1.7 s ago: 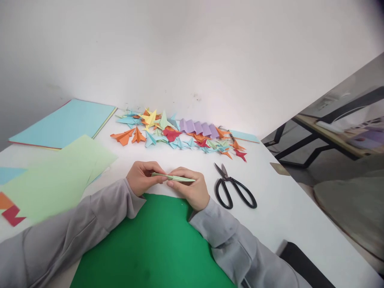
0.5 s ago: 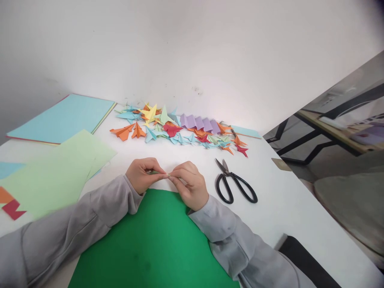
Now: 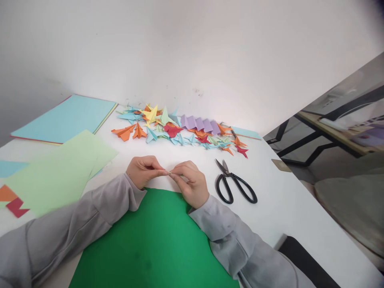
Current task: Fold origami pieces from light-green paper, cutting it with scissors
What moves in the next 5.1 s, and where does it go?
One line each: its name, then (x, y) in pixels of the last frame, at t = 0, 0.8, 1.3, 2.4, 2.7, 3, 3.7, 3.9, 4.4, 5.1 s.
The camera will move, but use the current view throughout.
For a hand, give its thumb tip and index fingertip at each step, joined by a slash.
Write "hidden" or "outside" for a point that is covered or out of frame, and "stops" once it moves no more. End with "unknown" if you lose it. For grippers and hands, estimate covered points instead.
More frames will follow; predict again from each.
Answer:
left hand: (169, 172)/(164, 173) (171, 178)/(170, 171) (165, 170)/(166, 170) (168, 173)/(169, 173) (169, 175)/(169, 175) (167, 170)/(168, 171) (164, 172)/(168, 175) (165, 171)/(167, 174) (165, 171)/(167, 173) (164, 166)/(162, 167)
right hand: (172, 174)/(170, 177) (172, 174)/(170, 175) (172, 173)/(171, 173) (170, 174)/(168, 174) (171, 175)/(169, 179) (172, 173)/(171, 171) (171, 175)/(169, 176) (169, 175)/(170, 172) (171, 174)/(171, 178) (165, 181)/(169, 164)

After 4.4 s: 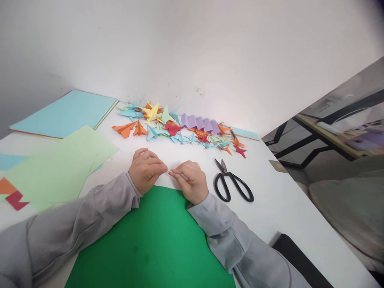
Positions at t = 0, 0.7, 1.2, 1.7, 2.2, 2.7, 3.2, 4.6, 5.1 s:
left hand: (165, 168)/(167, 171) (164, 163)/(162, 164) (168, 170)/(168, 168) (167, 172)/(168, 172) (166, 172)/(167, 177) (168, 171)/(170, 163) (169, 174)/(170, 175) (167, 162)/(165, 166) (170, 172)/(168, 170)
right hand: (170, 172)/(171, 175) (165, 178)/(169, 161) (172, 170)/(171, 167) (170, 172)/(169, 172) (169, 174)/(168, 175) (174, 171)/(169, 170) (172, 174)/(169, 176) (173, 171)/(174, 170) (171, 173)/(170, 174)

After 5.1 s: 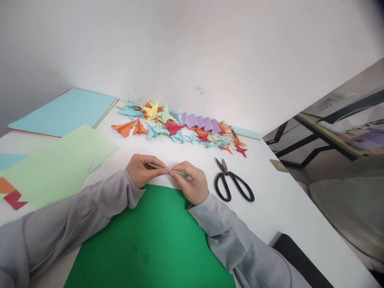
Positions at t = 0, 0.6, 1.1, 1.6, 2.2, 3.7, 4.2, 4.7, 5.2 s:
light-green folded origami piece: (167, 170) (166, 171) (165, 168) (164, 169) (166, 169) (168, 172) (169, 172) (166, 163) (166, 162)
left hand: (170, 171)/(168, 169) (168, 174)/(165, 171) (169, 172)/(167, 168) (169, 171)/(165, 168) (169, 170)/(164, 167) (170, 172)/(167, 169) (170, 175)/(166, 168) (164, 164)/(158, 158) (165, 162)/(158, 149)
right hand: (171, 172)/(170, 173) (170, 173)/(169, 176) (169, 173)/(171, 175) (170, 172)/(170, 177) (166, 175)/(167, 175) (163, 177)/(164, 179) (164, 176)/(167, 182) (170, 166)/(173, 174) (174, 165)/(175, 172)

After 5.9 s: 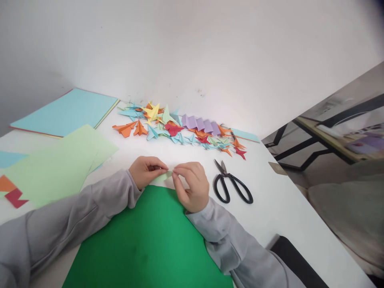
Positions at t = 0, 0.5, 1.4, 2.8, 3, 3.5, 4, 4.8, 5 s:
light-green folded origami piece: (168, 174) (162, 173) (160, 173) stops
left hand: (168, 170)/(168, 170) (160, 175)/(160, 176) (155, 178)/(156, 181) (155, 173)/(154, 176) (155, 173)/(153, 176) (153, 171)/(151, 175) (156, 189)/(159, 183) (160, 202)/(158, 183) (160, 202)/(158, 184)
right hand: (174, 176)/(171, 176) (168, 173)/(160, 175) (157, 177)/(159, 171) stops

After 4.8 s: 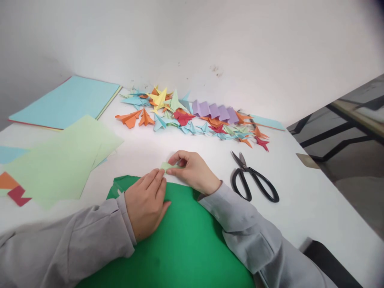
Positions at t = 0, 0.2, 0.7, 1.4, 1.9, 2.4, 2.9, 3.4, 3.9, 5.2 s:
light-green folded origami piece: (167, 167) (167, 167) (167, 167) (167, 168) (165, 168) (165, 168) (165, 169) (165, 169) (166, 170) (168, 157)
left hand: (170, 201)/(168, 179) (170, 200)/(168, 180) (170, 200)/(168, 177) (172, 198)/(169, 175) (171, 198)/(170, 174) (172, 199)/(170, 174) (170, 197)/(171, 177) (168, 193)/(175, 181) (166, 190)/(168, 178) (153, 158)/(162, 158)
right hand: (167, 171)/(169, 164) (168, 171)/(169, 165) (167, 171)/(169, 164) (169, 172)/(168, 165) (172, 168)/(167, 164) (171, 167)/(167, 164) (171, 167)/(167, 165) (171, 167)/(167, 165) (171, 168)/(168, 165) (175, 163)/(173, 159)

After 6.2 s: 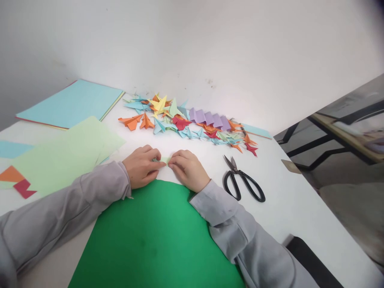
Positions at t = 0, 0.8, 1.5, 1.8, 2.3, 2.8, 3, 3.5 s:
right hand: (170, 164)/(168, 166) (168, 163)/(169, 165) (170, 160)/(173, 165) (171, 162)/(175, 165) (172, 161)/(174, 164) (172, 162)/(175, 161) stops

